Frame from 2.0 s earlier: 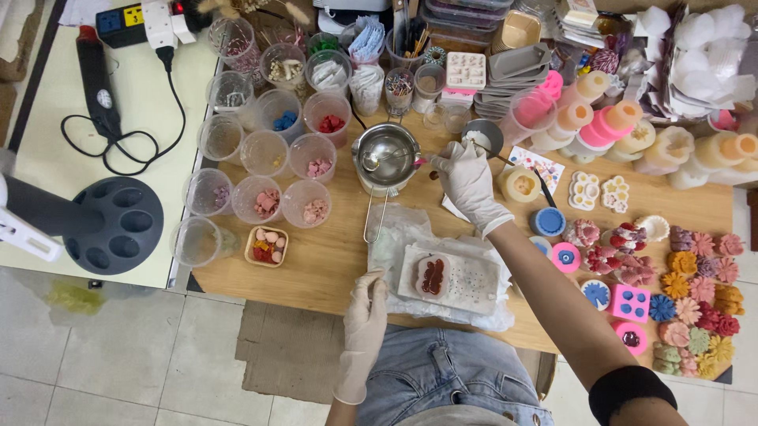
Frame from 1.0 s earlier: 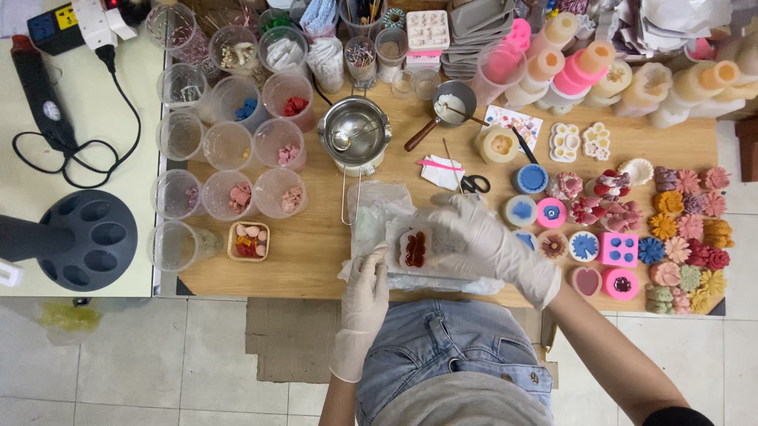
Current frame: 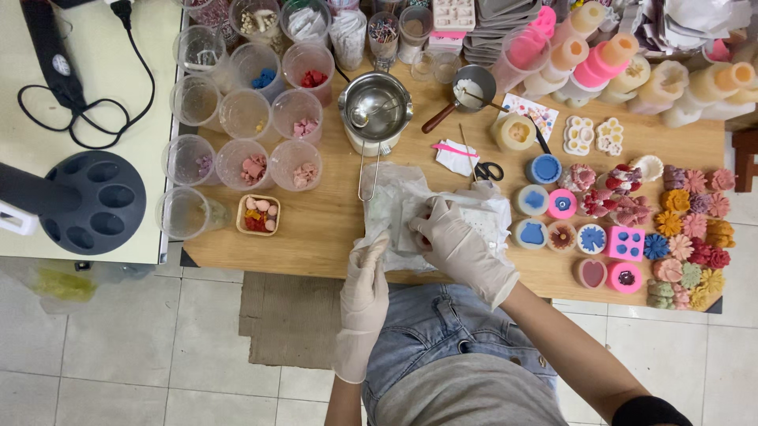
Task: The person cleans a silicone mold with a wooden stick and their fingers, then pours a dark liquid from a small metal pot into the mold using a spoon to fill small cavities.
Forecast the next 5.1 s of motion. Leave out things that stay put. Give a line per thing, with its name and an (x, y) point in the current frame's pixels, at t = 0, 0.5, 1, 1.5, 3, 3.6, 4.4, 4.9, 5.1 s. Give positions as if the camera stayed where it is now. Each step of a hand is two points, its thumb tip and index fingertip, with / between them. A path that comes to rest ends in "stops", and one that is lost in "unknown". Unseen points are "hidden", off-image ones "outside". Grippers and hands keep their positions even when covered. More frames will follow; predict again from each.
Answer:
translucent silicone mold with dark red filling: (424, 228) (433, 226) (483, 229) (542, 250) (541, 259) (545, 257) (530, 264) stops
left hand: (382, 263)/(385, 240) (378, 264)/(383, 238) (391, 261)/(395, 235) (418, 253)/(424, 226) (463, 243)/(475, 215) (506, 257)/(516, 238) (504, 268)/(505, 266) (500, 272)/(505, 270) (501, 275)/(506, 270)
right hand: (429, 250)/(414, 230) (431, 247)/(421, 229) (481, 253)/(474, 238) (535, 263)/(531, 244) (537, 267)/(532, 253) (536, 270)/(532, 257) (532, 290)/(532, 282) stops

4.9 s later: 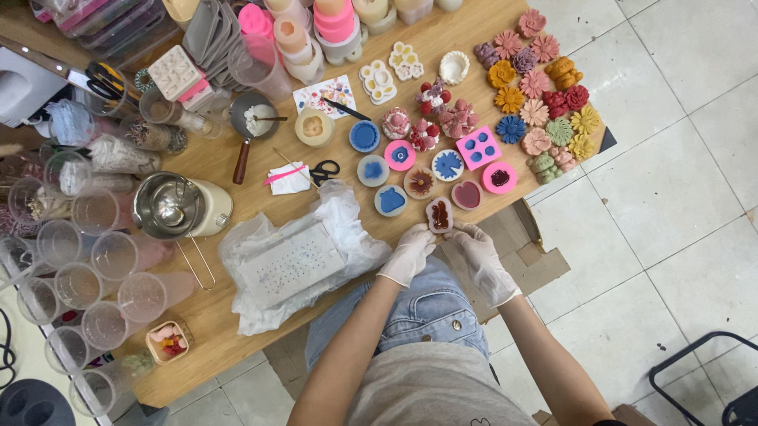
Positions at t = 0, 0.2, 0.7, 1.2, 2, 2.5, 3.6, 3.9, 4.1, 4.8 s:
left hand: (429, 233)/(434, 227) (432, 234)/(436, 225) (445, 238)/(448, 227) (442, 235)/(445, 228) (379, 281)/(394, 267) (230, 373)/(247, 347) (156, 367)/(168, 346) (106, 365)/(117, 349) (32, 387)/(34, 379) (15, 322)/(34, 332)
right hand: (455, 236)/(451, 224) (456, 234)/(450, 224) (466, 229)/(464, 218) (468, 227)/(465, 217) (482, 216)/(483, 203) (277, 265)/(273, 251) (284, 201)/(280, 192) (284, 175)/(286, 175) (269, 187)/(265, 177) (173, 253)/(172, 247)

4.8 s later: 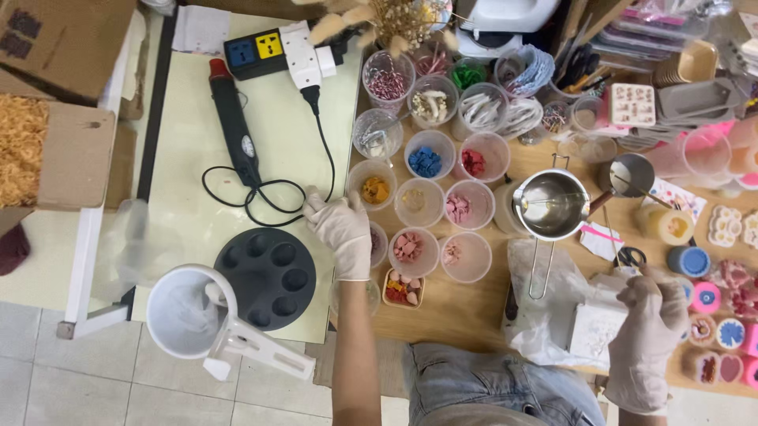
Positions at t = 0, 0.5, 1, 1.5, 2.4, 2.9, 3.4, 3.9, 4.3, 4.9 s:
clear plastic cup of purple wax pieces: (375, 244) (375, 244) (375, 244) (376, 253) (632, 324) (629, 349) (615, 389) (611, 371) (616, 364) (384, 255)
left hand: (353, 189)/(344, 202) (357, 194)/(351, 207) (354, 234)/(346, 223) (394, 277)/(358, 227) (682, 369)/(605, 275) (660, 395)/(652, 314) outside/(627, 363) outside/(623, 346) (632, 420)/(639, 336) (420, 269)/(359, 244)
right hand: (642, 284)/(647, 280) (623, 270)/(622, 261) (632, 272)/(629, 262) (613, 281)/(606, 269) (618, 326)/(587, 278) (656, 376)/(652, 356) (621, 413)/(601, 389) (614, 400)/(589, 373) (616, 388)/(596, 371) (666, 259)/(662, 251)

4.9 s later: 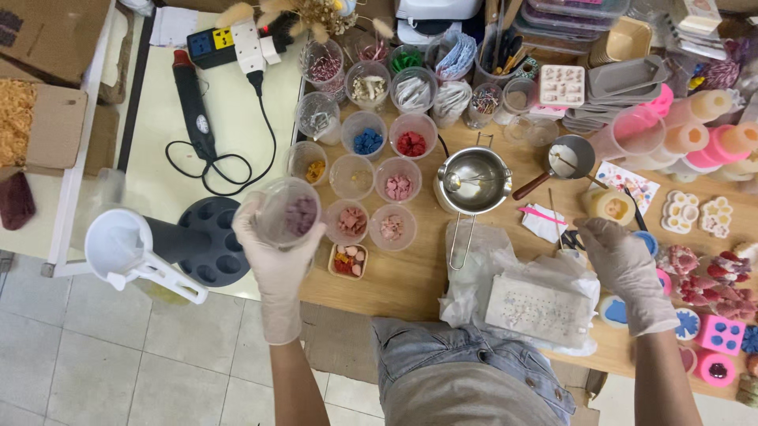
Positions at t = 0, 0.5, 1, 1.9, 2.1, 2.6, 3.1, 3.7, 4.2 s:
small white paper tissue: (542, 224) (542, 224) (542, 224) (552, 214) (551, 209) (566, 192) (496, 155) (488, 202) (535, 193)
steel melting pot with wire handle: (474, 180) (474, 180) (474, 180) (474, 180) (474, 180) (474, 180) (458, 180) (452, 178) (463, 176)
left hand: (322, 226)/(254, 197) (306, 223)/(251, 180) (314, 246)/(276, 200) (383, 249)/(353, 195) (420, 243)/(397, 211) (457, 250)/(438, 240) (444, 230)/(458, 235) (441, 228)/(452, 236) (454, 237)/(444, 226)
right hand: (581, 231)/(582, 225) (575, 243)/(573, 237) (563, 230)/(566, 222) (565, 217)/(566, 218) (543, 227)/(545, 216) (549, 202)/(548, 192) (493, 173)/(482, 163) (500, 214)/(494, 205) (551, 193)/(536, 179)

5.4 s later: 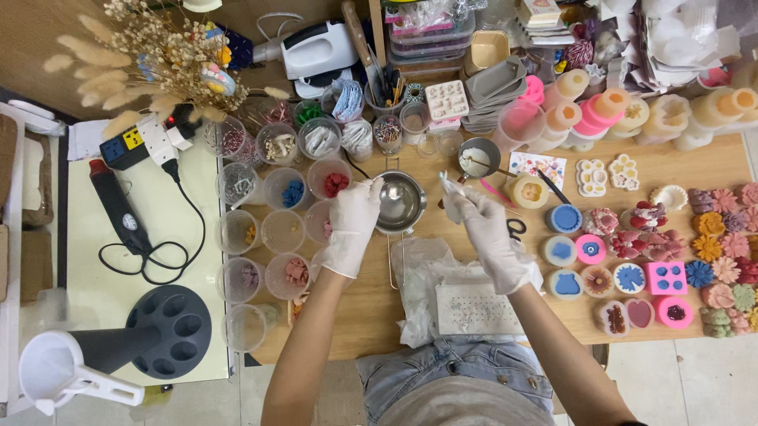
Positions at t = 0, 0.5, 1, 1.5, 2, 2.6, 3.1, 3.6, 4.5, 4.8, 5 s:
small white paper tissue: (451, 196) (404, 187) (405, 191) (409, 192) (413, 190) (417, 189) (427, 193) (388, 187) (388, 199) (392, 215) (391, 212)
left hand: (383, 181)/(371, 193) (377, 189)/(378, 193) (377, 194)/(376, 202) (370, 193)/(376, 205) (381, 199)/(384, 201) (376, 204)/(378, 206) (366, 197)/(362, 206) (370, 200)/(368, 204) (366, 201)/(360, 205) (370, 203)/(366, 205) (370, 204)/(367, 207)
right hand: (458, 201)/(451, 193) (401, 186)/(410, 173) (402, 193)/(411, 178) (403, 197)/(425, 172) (410, 189)/(414, 185) (414, 185)/(417, 182) (431, 192)/(436, 179) (391, 192)/(395, 187) (390, 204)/(391, 202) (392, 215)/(395, 218) (403, 214)/(406, 212)

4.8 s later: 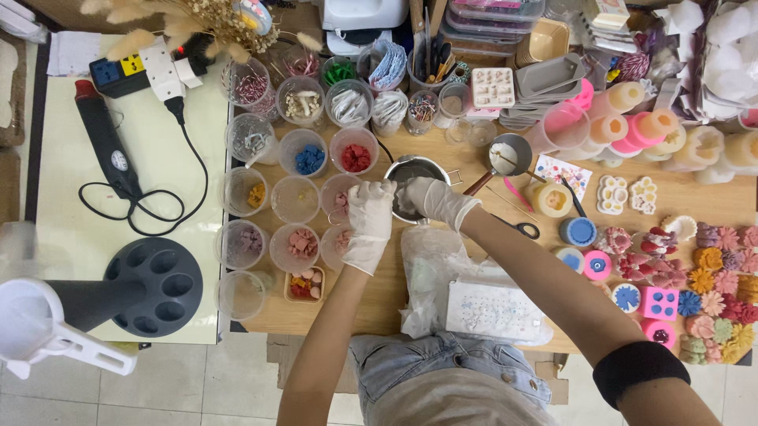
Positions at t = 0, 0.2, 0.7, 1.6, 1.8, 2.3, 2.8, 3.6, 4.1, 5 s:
small white paper tissue: (404, 199) (404, 196) (409, 199) (418, 172) (406, 174) (393, 184) (395, 179) (468, 158) (509, 210) (480, 217)
left hand: (392, 187)/(388, 188) (391, 188)/(387, 189) (389, 192)/(390, 189) (407, 224)/(403, 210) (395, 228)/(401, 212) (404, 216)/(387, 196) (406, 218)/(386, 196) (402, 229)/(395, 219) (391, 219)/(370, 216) (418, 254)/(392, 233)
right hand: (404, 200)/(407, 203) (416, 200)/(420, 199) (426, 209)/(427, 208) (421, 179)/(415, 169) (409, 180)/(408, 175) (394, 194)/(390, 190) (399, 176)/(397, 171) (471, 162)/(472, 157) (526, 211)/(510, 196) (489, 215)/(486, 210)

